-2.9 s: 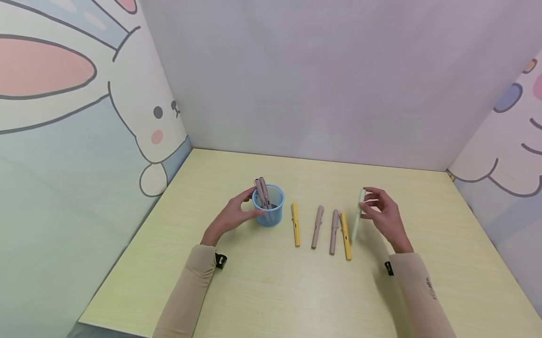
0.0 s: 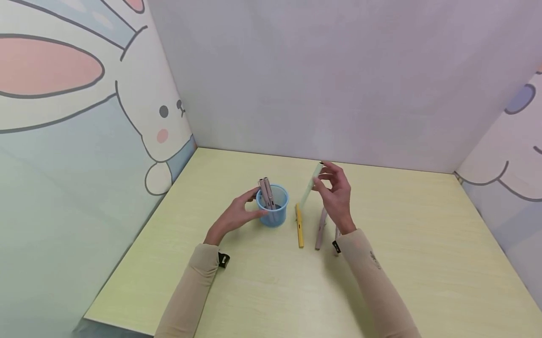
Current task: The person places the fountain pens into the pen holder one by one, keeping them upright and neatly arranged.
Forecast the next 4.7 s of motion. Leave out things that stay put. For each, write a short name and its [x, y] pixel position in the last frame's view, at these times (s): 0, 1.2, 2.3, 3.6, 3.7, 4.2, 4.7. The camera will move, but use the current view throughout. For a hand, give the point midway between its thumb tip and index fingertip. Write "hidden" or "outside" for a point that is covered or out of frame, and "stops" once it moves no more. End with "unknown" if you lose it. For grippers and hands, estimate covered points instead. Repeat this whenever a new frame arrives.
pale green fountain pen: [310, 187] [294, 184] [275, 196] stops
right hand: [320, 171] [304, 168] [303, 177] [336, 185] [338, 186] [347, 189] [351, 193]

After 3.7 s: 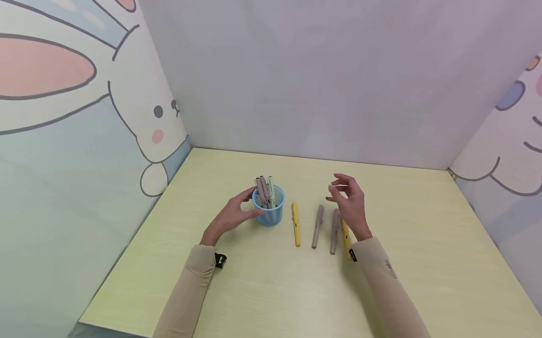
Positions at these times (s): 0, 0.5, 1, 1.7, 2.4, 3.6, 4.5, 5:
right hand: [334, 182] [343, 185] [347, 189] [353, 196] [355, 203] [348, 217] [345, 221] [345, 221]

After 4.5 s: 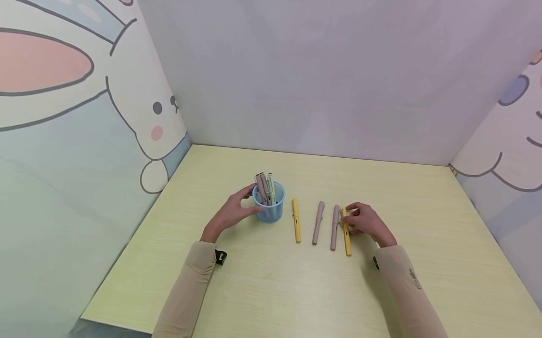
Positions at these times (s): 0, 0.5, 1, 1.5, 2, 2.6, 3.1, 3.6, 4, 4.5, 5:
yellow fountain pen: [346, 232] [346, 232] [347, 232] [348, 233] [349, 228] [349, 215] [344, 206] [338, 202] [330, 199] [321, 198] [311, 194]
right hand: [346, 217] [346, 218] [348, 219] [349, 217] [351, 210] [354, 197] [352, 190] [346, 187] [337, 184] [328, 181] [316, 178]

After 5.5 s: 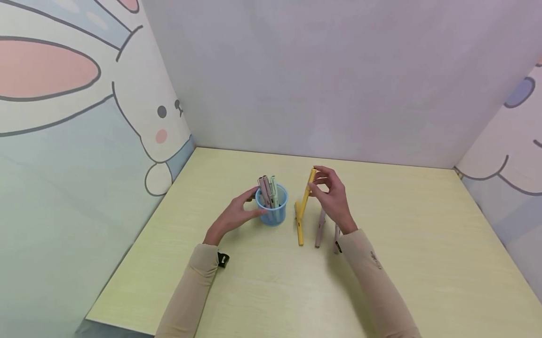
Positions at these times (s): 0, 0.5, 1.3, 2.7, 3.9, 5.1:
yellow fountain pen: [306, 195] [304, 186] [297, 182] [281, 195] stops
right hand: [314, 177] [311, 170] [306, 166] [311, 176] [340, 183] [351, 191]

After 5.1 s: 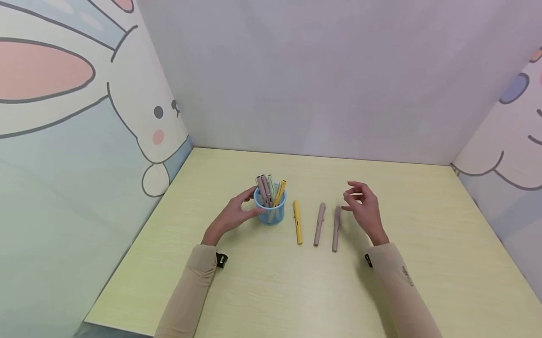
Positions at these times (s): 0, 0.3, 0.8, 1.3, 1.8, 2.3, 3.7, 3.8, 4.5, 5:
mauve fountain pen: [336, 229] [336, 229] [336, 229] [336, 229] [336, 229] [336, 229] [333, 228] [333, 228] [330, 218] [329, 208]
right hand: [349, 189] [350, 192] [349, 200] [345, 206] [343, 209] [340, 209] [339, 214] [339, 213] [336, 202] [334, 193]

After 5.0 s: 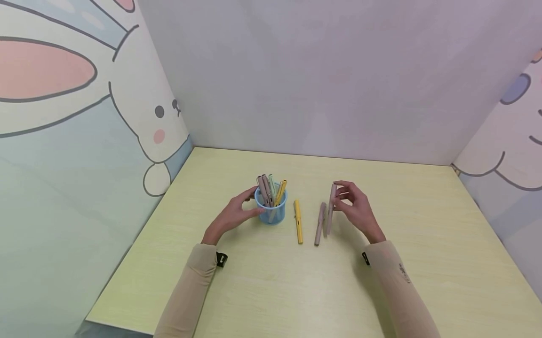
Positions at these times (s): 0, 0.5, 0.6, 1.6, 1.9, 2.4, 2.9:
mauve fountain pen: [331, 209] [328, 204] [328, 202] [311, 190] [305, 188] [299, 181] [296, 181]
right hand: [335, 193] [334, 188] [333, 187] [319, 176] [314, 174] [309, 166] [308, 165]

